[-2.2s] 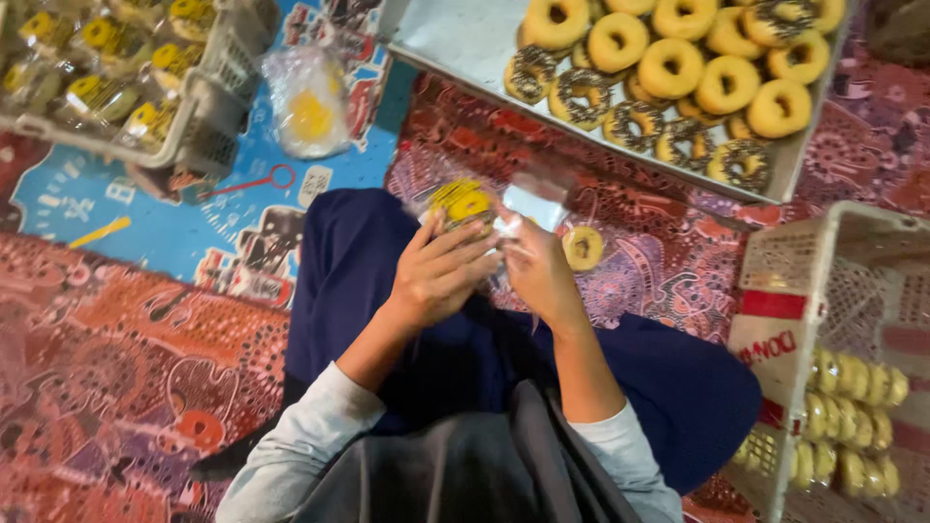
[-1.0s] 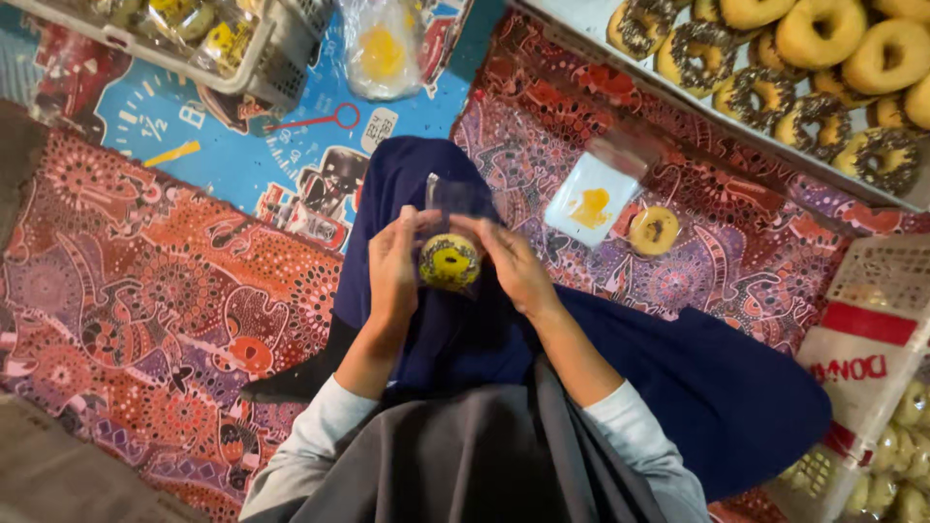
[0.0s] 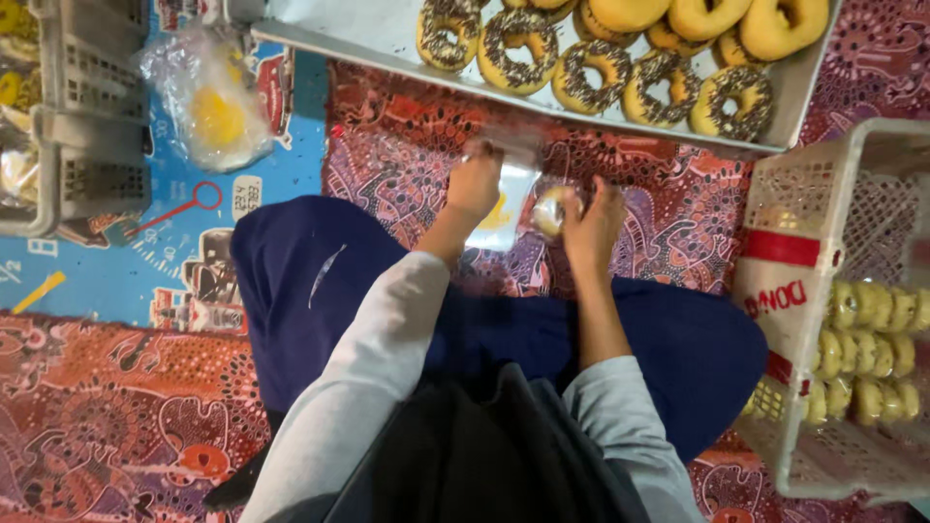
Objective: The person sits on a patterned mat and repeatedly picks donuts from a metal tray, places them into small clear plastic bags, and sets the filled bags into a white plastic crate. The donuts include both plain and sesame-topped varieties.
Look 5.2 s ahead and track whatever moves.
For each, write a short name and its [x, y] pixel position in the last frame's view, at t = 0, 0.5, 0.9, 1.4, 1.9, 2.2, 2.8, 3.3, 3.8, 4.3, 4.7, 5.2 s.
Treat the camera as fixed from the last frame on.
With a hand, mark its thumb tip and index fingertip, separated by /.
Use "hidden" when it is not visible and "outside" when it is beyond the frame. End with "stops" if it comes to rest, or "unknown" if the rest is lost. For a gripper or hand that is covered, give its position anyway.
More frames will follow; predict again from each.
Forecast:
donut in clear bag: hidden hidden hidden hidden hidden hidden hidden hidden hidden hidden [576, 218] [608, 236]
sprinkled donut in clear bag: [555, 209] [561, 236] [561, 236] [561, 236] [561, 236] [561, 236] [561, 236] [561, 236] [561, 236] [561, 236] [562, 213] [599, 220]
sprinkled donut: outside outside outside [451, 16] [330, 230] [354, 221] [290, 414] [303, 385] [336, 357] [362, 295] [550, 214] [627, 205]
clear bag with yellow logo: [497, 203] [482, 198] [419, 167] [335, 173] [341, 174] [386, 176] [329, 355] [342, 334] [357, 322] [369, 281] [547, 210] [604, 204]
left hand: [489, 175]/[498, 154] [455, 167]/[450, 139] [402, 198]/[366, 155] [272, 154]/[307, 155] [254, 172]/[296, 124] [392, 263]/[352, 183] [301, 316]/[310, 306] [308, 322]/[315, 304] [309, 307]/[325, 299] [356, 312]/[348, 321] [555, 190]/[546, 194] [573, 216]/[562, 192]
right hand: [567, 190]/[597, 173] [494, 197]/[503, 160] [434, 230]/[421, 193] [506, 4]/outside [371, 253]/[386, 185] [409, 229]/[424, 159] [321, 354]/[335, 351] [404, 244]/[406, 227] [369, 293]/[350, 285] [414, 281]/[417, 269] [582, 199]/[597, 196] [604, 219]/[603, 202]

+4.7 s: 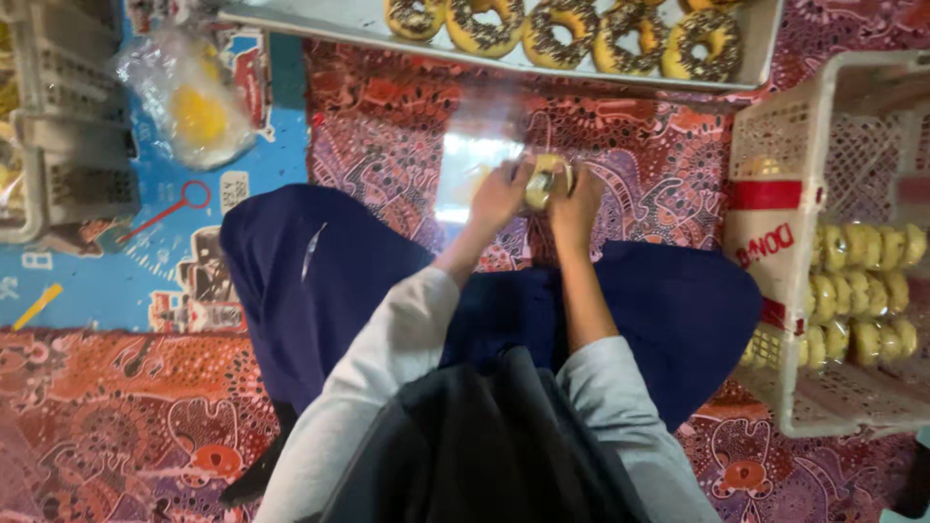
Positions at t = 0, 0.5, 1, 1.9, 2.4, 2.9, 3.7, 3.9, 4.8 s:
donut in clear bag: [555, 182] [572, 200] outside hidden hidden hidden hidden hidden hidden
sprinkled donut in clear bag: [543, 182] [591, 181] outside hidden hidden hidden hidden hidden hidden
sprinkled donut: [529, 180] [597, 164] [901, 212] hidden hidden hidden hidden hidden hidden
sprinkled donut: outside outside outside outside outside [476, 51] [309, 239] [294, 348] [323, 325]
clear bag with yellow logo: [529, 180] [583, 167] [891, 214] hidden hidden hidden hidden hidden hidden
clear bag with yellow logo: [477, 174] [477, 174] [475, 178] [471, 176] [378, 120] [341, 103] [302, 239] [290, 339] [317, 320]
left hand: [534, 158]/[527, 164] [554, 182]/[542, 160] [464, 152]/[458, 144] [441, 151]/[433, 120] [346, 98]/[335, 91] [288, 98]/[323, 78] [355, 288]/[348, 273] [267, 320]/[278, 307] [267, 340]/[263, 325]
right hand: [563, 165]/[578, 163] [583, 181]/[583, 165] [895, 208]/outside [476, 190]/[472, 160] [461, 86]/[452, 88] [467, 88]/outside [376, 255]/[341, 216] [304, 320]/[305, 313] [344, 334]/[329, 286]

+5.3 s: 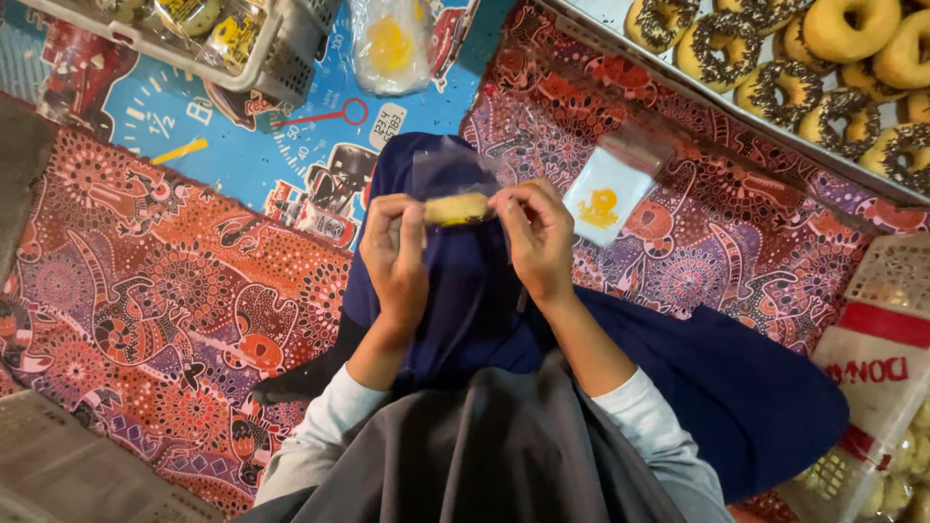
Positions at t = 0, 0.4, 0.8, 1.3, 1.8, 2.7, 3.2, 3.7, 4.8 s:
sprinkled donut: [455, 209] [456, 234] [475, 235] [570, 221] [597, 232] [682, 218] [683, 237] stops
sprinkled donut: outside outside outside outside outside outside outside outside [781, 92]
clear bag with yellow logo: [455, 200] [456, 235] [475, 235] [571, 221] [598, 231] [681, 219] hidden hidden [685, 237]
clear bag with yellow logo: [604, 196] [604, 196] [604, 196] [604, 196] [604, 196] [604, 193] [640, 175] [600, 124] [549, 98]
left hand: [416, 216]/[421, 220] [425, 247]/[420, 256] [447, 249]/[441, 256] [535, 234]/[528, 240] [561, 235]/[555, 238] [599, 172]/[612, 163] [621, 136]/[629, 107] [597, 88]/[592, 67] [509, 77]/[554, 77]
right hand: [503, 208]/[493, 211] [510, 229]/[498, 240] [515, 222]/[510, 227] [707, 196]/[710, 194] [640, 240]/[641, 232] [696, 186]/[739, 172] [671, 172]/[692, 146] [636, 166]/[641, 136] [766, 107]/[818, 46]

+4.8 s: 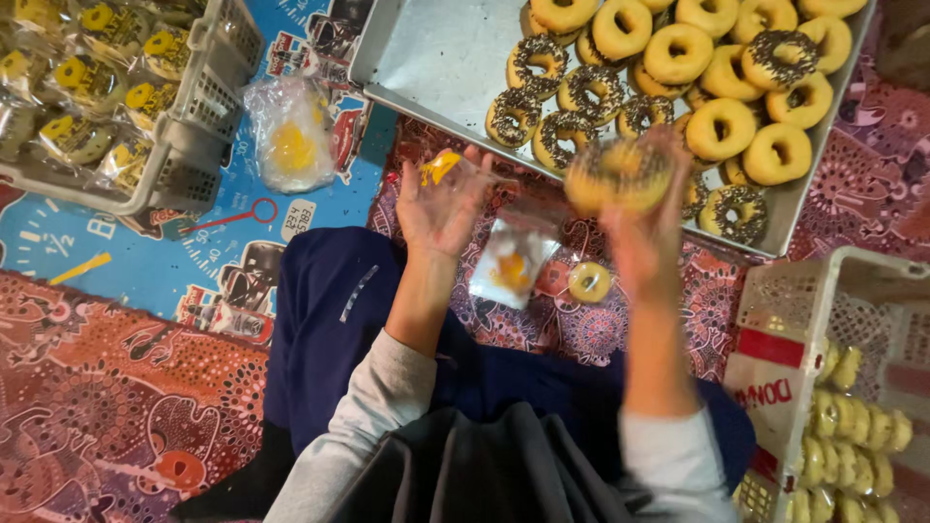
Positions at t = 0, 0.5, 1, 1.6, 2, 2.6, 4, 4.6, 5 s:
sprinkled donut: [618, 177] [484, 201] [459, 242] [374, 371] [378, 346] [381, 356] [600, 265] [606, 281] [606, 281]
clear bag with yellow logo: [448, 174] [464, 174] [458, 235] [376, 356] [380, 335] [379, 341] [600, 265] [606, 281] [606, 281]
clear bag with yellow logo: [510, 266] [510, 266] [510, 266] [510, 266] [510, 266] [510, 266] [524, 257] [555, 240] [535, 219]
left hand: [405, 161]/[446, 159] [478, 208]/[498, 174] [504, 348]/[495, 304] [359, 321]/[362, 310] [349, 327]/[357, 310] [357, 325]/[358, 328] [513, 233]/[522, 219] [532, 217]/[535, 196] [509, 194]/[503, 180]
right hand: [610, 188]/[646, 129] [494, 244]/[522, 197] [484, 272]/[489, 222] [380, 341]/[375, 329] [445, 292]/[439, 265] [403, 335]/[392, 315] [609, 245]/[639, 235] [567, 240]/[574, 220] [541, 262]/[543, 243]

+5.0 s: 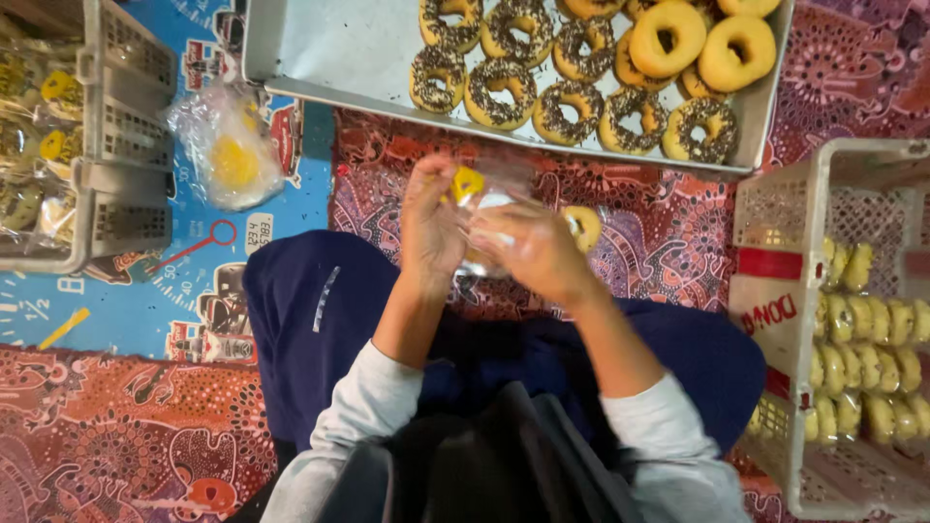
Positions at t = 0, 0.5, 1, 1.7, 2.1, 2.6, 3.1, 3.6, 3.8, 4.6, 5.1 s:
sprinkled donut: hidden hidden hidden hidden hidden hidden hidden hidden hidden [603, 242] outside
sprinkled donut: [578, 228] [578, 228] [578, 228] [578, 228] [578, 228] [578, 228] [578, 228] [578, 228] [578, 228] [589, 233] [908, 265]
sprinkled donut: [668, 38] [644, 49] [449, 227] [373, 339] [335, 375] [344, 347] [358, 371] [328, 357] [360, 337] [580, 227] [879, 265]
clear bag with yellow logo: hidden hidden hidden hidden hidden hidden hidden hidden hidden [603, 242] outside
clear bag with yellow logo: [578, 228] [578, 228] [578, 228] [578, 228] [578, 228] [578, 228] [578, 228] [578, 228] [578, 228] [589, 233] [908, 265]
clear bag with yellow logo: [472, 192] [420, 175] [410, 209] [348, 361] [296, 405] [313, 367] [335, 370] [306, 371] [350, 351] [592, 228] [894, 264]
left hand: [442, 169]/[435, 156] [385, 155]/[401, 159] [357, 175]/[404, 146] [345, 339]/[349, 332] [324, 350]/[328, 331] [320, 367]/[313, 347] [298, 345]/[316, 342] [289, 370]/[299, 375] [333, 361]/[332, 374] [578, 230]/[557, 232] [542, 226]/[538, 197]
right hand: [489, 235]/[488, 215] [612, 88]/[660, 12] [442, 254]/[468, 203] [395, 334]/[395, 316] [332, 372]/[313, 357] [368, 365]/[358, 318] [361, 323]/[361, 320] [365, 334]/[372, 339] [396, 331]/[400, 334] [587, 219]/[612, 207] [893, 264]/outside

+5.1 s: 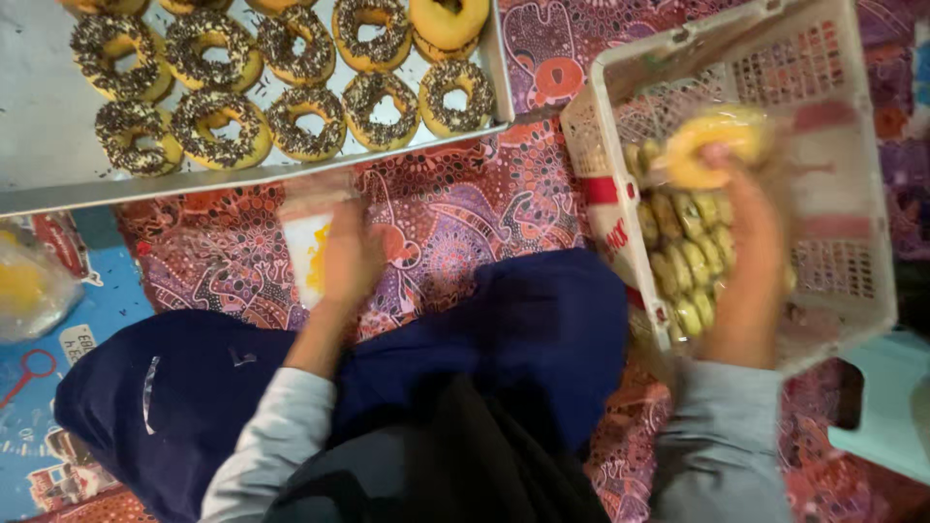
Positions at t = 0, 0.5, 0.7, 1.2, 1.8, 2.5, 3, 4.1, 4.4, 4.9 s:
sprinkled donut: [448, 15] [448, 15] [448, 15] [448, 15] [448, 15] [448, 15] [448, 15] [263, 229] [241, 187] [201, 329]
clear bag with yellow logo: [315, 250] [344, 245] [342, 242] [296, 251] [265, 284] [282, 249] [295, 225] [156, 201] [165, 216] [139, 382]
left hand: [381, 232]/[368, 204] [325, 226]/[311, 203] [309, 193]/[305, 184] [305, 233]/[302, 225] [293, 264]/[285, 262] [295, 245]/[282, 243] [340, 266]/[328, 252] [90, 231]/[131, 156] [254, 258]/[232, 207] [249, 421]/[220, 407]
right hand: [707, 150]/[764, 116] [738, 117]/[769, 98] [476, 200]/[465, 190] [311, 238]/[305, 216] [298, 287]/[292, 278] [324, 255]/[320, 246] [338, 268]/[314, 221] [250, 293]/[234, 219] [240, 261]/[239, 205] [228, 363]/[202, 323]

